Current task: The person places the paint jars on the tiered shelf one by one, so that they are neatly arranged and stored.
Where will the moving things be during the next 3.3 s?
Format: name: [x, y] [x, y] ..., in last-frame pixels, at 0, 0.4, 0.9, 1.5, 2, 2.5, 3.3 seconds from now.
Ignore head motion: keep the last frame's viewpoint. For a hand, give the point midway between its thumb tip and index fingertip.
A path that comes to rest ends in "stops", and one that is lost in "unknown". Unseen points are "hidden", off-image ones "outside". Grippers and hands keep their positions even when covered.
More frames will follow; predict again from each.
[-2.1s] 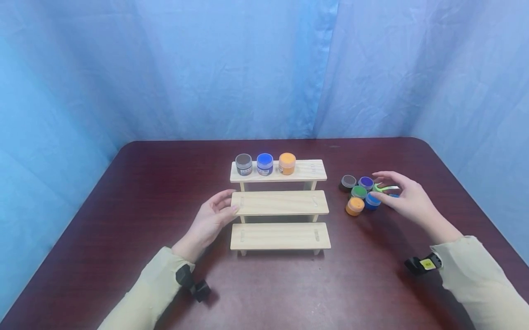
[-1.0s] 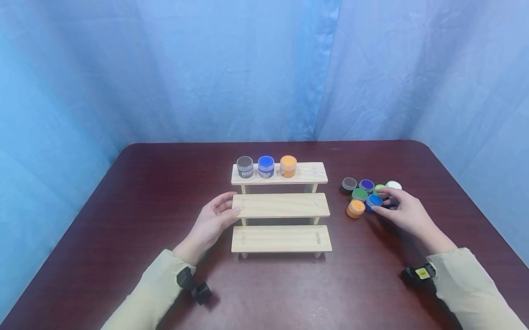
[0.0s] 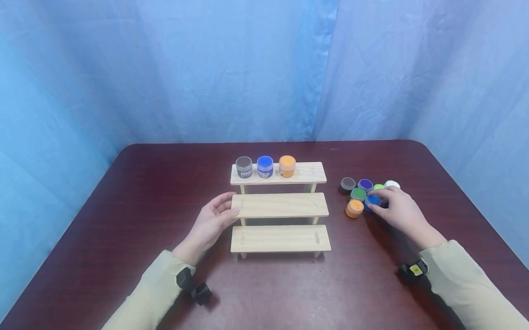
blue paint jar: [372, 204] [372, 206] [376, 211] [385, 207] [384, 194] [375, 179] [338, 160]
right hand: [371, 200] [372, 204] [375, 209] [385, 203] [386, 191] [376, 176] [341, 157]

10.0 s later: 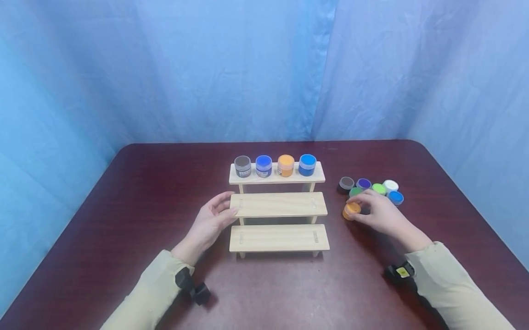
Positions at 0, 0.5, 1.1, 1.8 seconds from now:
orange paint jar: [351, 212] [348, 212] [349, 193] [330, 178]
right hand: [351, 210] [349, 210] [351, 191] [333, 176]

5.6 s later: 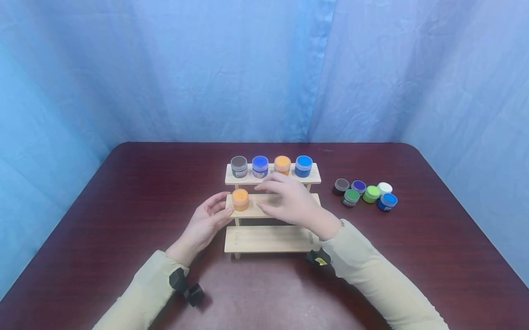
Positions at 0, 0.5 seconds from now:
right hand: [261, 197] [285, 200]

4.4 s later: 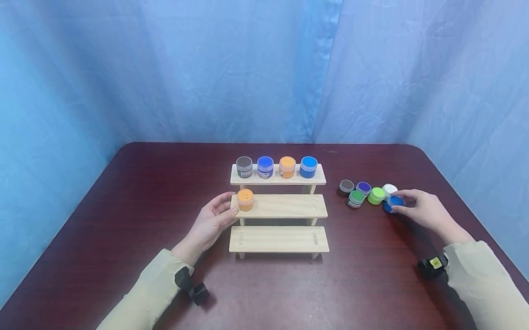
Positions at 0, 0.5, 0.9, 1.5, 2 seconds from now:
blue paint jar: [394, 204] [396, 194] [391, 189] [372, 185] [346, 180]
right hand: [393, 200] [397, 192] [391, 185] [373, 183] [347, 177]

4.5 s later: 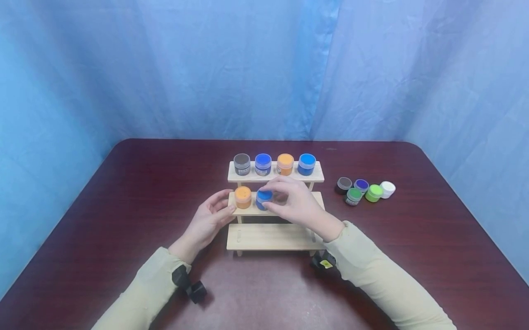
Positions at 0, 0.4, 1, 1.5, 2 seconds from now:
right hand: [266, 197] [265, 198] [265, 197] [271, 193] [286, 192]

